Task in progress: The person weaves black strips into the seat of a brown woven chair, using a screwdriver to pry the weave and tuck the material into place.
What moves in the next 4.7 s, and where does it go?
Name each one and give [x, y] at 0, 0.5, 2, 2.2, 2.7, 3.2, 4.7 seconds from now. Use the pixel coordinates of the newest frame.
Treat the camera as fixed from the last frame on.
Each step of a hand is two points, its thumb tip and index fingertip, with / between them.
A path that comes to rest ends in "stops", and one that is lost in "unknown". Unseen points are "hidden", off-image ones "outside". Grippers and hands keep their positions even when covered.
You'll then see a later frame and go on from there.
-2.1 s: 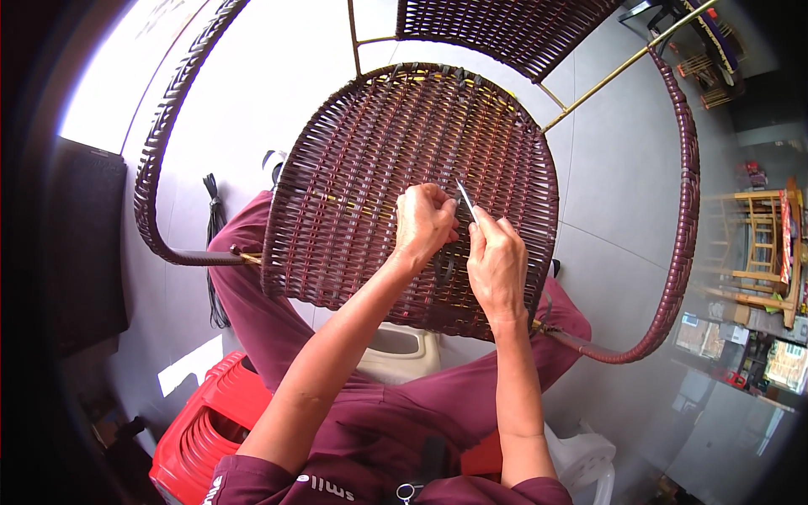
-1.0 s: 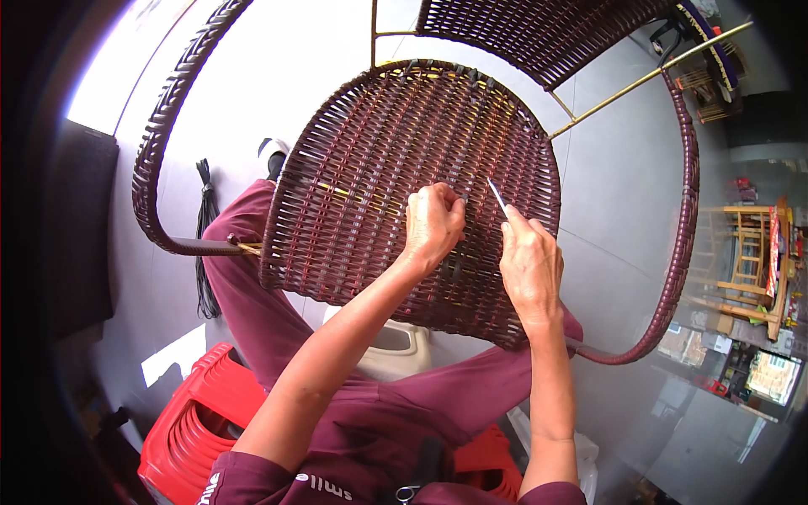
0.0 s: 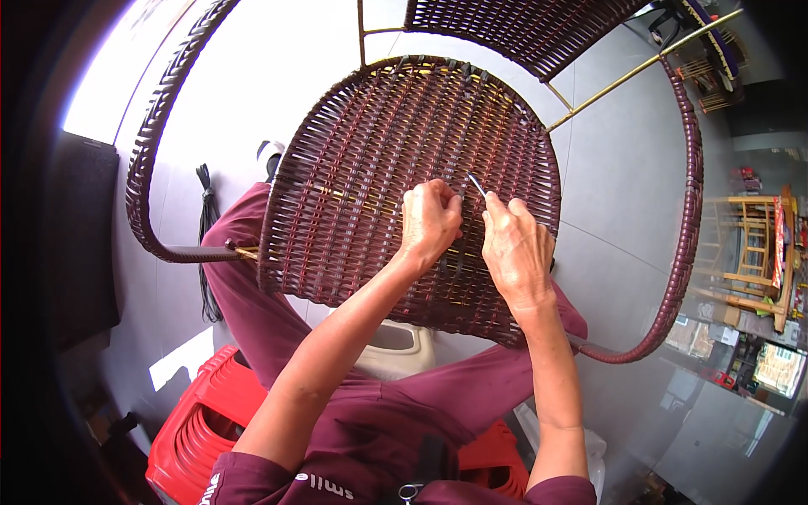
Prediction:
screwdriver with yellow and black handle: [487, 199] [482, 197] [496, 200] [501, 192] [500, 176] [497, 182] [501, 186]
black weaving strip: [461, 207] [461, 206] [461, 245] [461, 244] [461, 243] [460, 245] [460, 207]
right hand: [494, 216]/[497, 205] [490, 217]/[493, 207] [503, 217]/[504, 199] [510, 205]/[509, 191] [514, 187]/[506, 172] [510, 192]/[502, 180] [511, 201]/[505, 185]

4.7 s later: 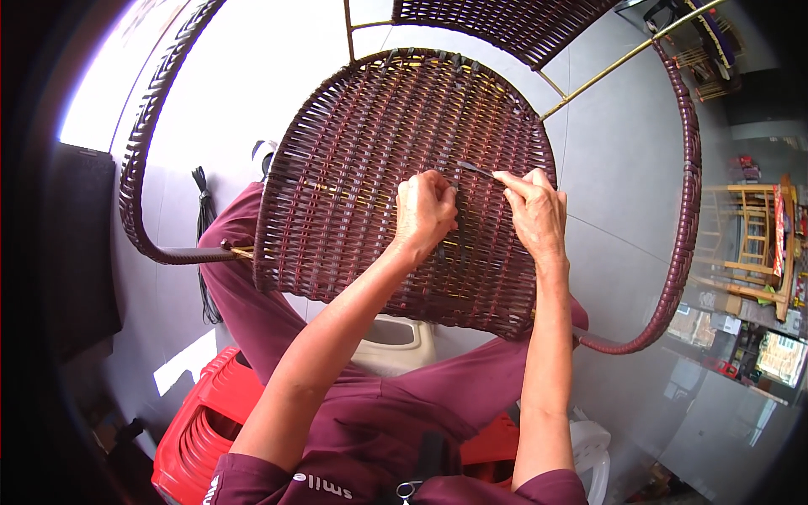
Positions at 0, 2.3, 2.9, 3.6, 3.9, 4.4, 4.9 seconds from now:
screwdriver with yellow and black handle: [495, 177] [505, 209] [507, 206] [514, 208] [518, 214] stops
black weaving strip: [454, 199] [464, 159] [467, 151] [477, 130] [477, 135] [475, 143] [477, 146]
left hand: [451, 188]/[448, 194] [464, 120]/[464, 116] [462, 156]/[462, 142] [470, 100]/[455, 89] [446, 204]/[443, 214] [444, 179]/[449, 187] [465, 174]/[467, 182]
right hand: [507, 192]/[499, 176] [513, 234]/[511, 206] [512, 232]/[514, 204] [512, 218]/[525, 193] [474, 151]/[490, 150] [465, 139]/[472, 144] [484, 124]/[492, 129]

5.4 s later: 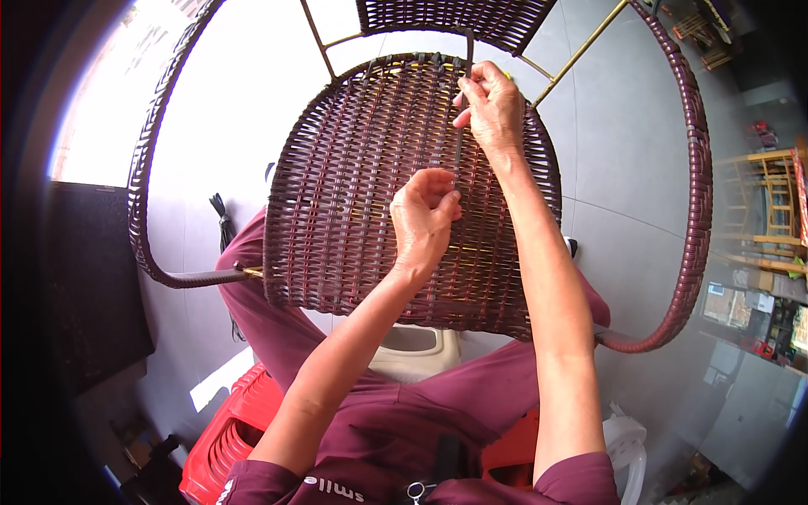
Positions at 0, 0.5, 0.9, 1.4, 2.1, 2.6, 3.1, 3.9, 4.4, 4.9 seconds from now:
black weaving strip: [461, 136] [464, 122] [472, 117] [474, 110] [450, 202] [472, 185] [461, 207] [447, 205] [443, 210] [428, 231]
left hand: [455, 190]/[451, 178] [445, 174]/[442, 156] [459, 152]/[455, 145] [465, 144]/[460, 141] [455, 164]/[461, 173] [465, 187]/[462, 200] [465, 220]/[462, 224] [457, 239]/[453, 246] [445, 232]/[442, 244] [417, 203]/[420, 215]
right hand: [460, 80]/[460, 83] [470, 47]/[470, 51] [486, 44]/[485, 49] [486, 50]/[486, 55] [438, 241]/[436, 244] [479, 204]/[488, 188] [476, 213]/[479, 207] [464, 236]/[469, 239] [481, 213]/[484, 222] [455, 206]/[449, 178]

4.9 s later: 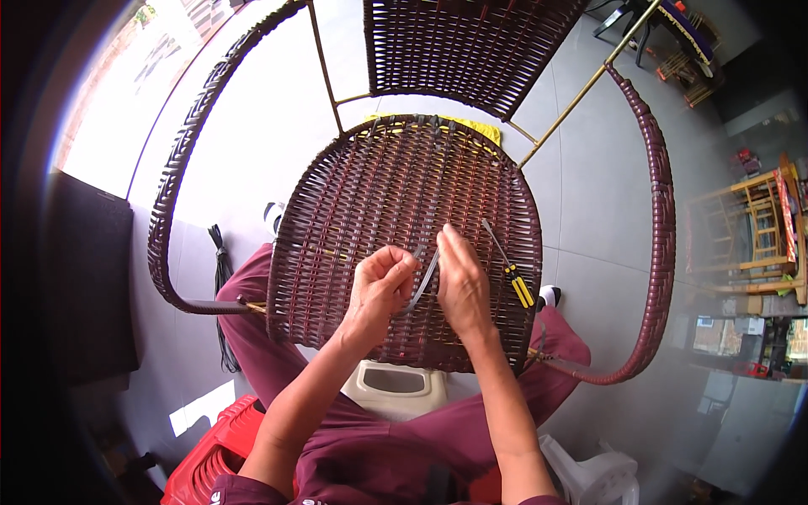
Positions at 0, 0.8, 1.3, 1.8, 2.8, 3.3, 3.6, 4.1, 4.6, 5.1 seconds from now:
screwdriver with yellow and black handle: [509, 265] [509, 254] [476, 252] stops
black weaving strip: [423, 280] [446, 260] [441, 273] [440, 273] [438, 279] [440, 280] [437, 285] [433, 281] [436, 282] [440, 279]
left hand: [415, 255]/[417, 266] [450, 227]/[453, 239] [447, 228]/[451, 238] [447, 229]/[451, 237] [449, 225]/[453, 234] [446, 225]/[451, 233] stops
right hand: [447, 258]/[443, 233] [500, 277]/[511, 248] [478, 267]/[479, 246] [472, 267]/[475, 244] [471, 275]/[475, 244] stops

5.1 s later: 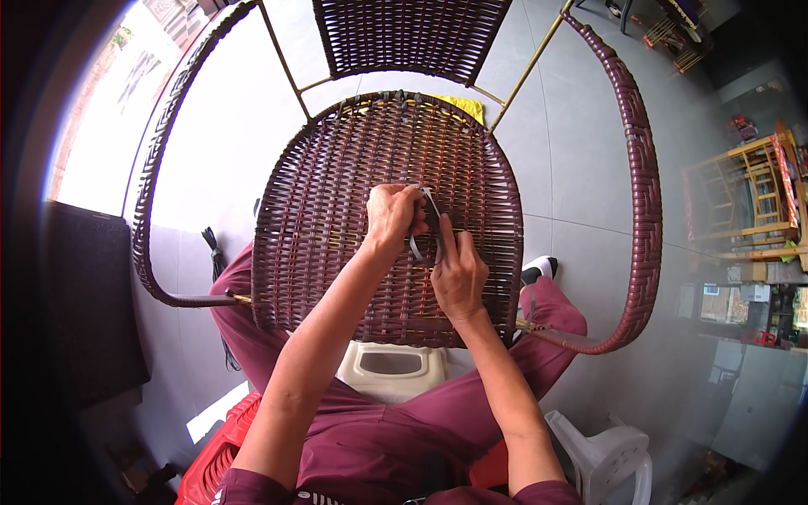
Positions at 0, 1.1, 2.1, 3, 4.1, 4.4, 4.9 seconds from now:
screwdriver with yellow and black handle: [441, 218] [442, 218] [452, 205] [444, 213] [445, 213] [445, 212] [454, 210]
black weaving strip: [418, 254] [434, 214] [443, 210] [435, 212] [435, 213] [435, 211] [439, 216]
left hand: [416, 194]/[421, 205] [421, 200]/[422, 209] [425, 199]/[423, 205] [422, 200]/[420, 184] [419, 196]/[414, 180] stops
right hand: [447, 247]/[447, 214] [448, 243]/[446, 214] [458, 218]/[458, 206] [448, 234]/[449, 210] [450, 233]/[449, 211] [449, 234]/[447, 211] [457, 227]/[457, 209]

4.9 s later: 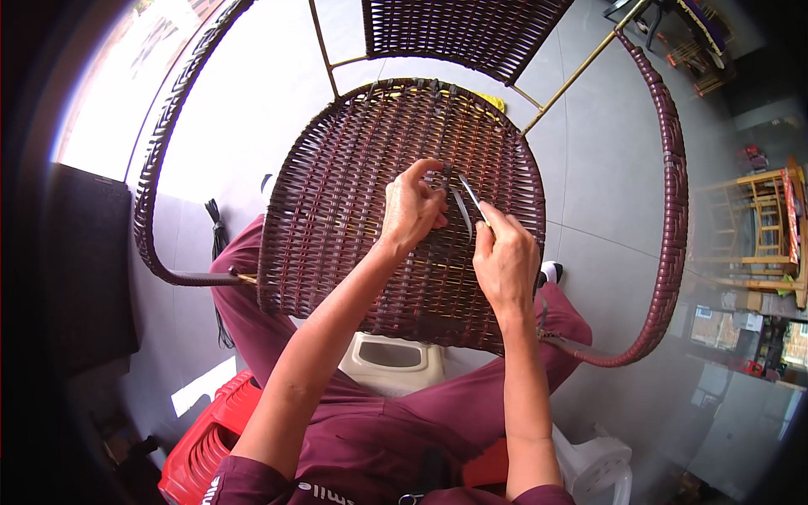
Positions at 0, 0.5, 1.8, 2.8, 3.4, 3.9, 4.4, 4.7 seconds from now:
screwdriver with yellow and black handle: [481, 210] [479, 203] [468, 201] [477, 199] [472, 197] stops
right hand: [482, 226]/[484, 208] [480, 211]/[480, 207] [469, 222]/[473, 201] [477, 207]/[477, 190] [472, 219]/[475, 197] stops

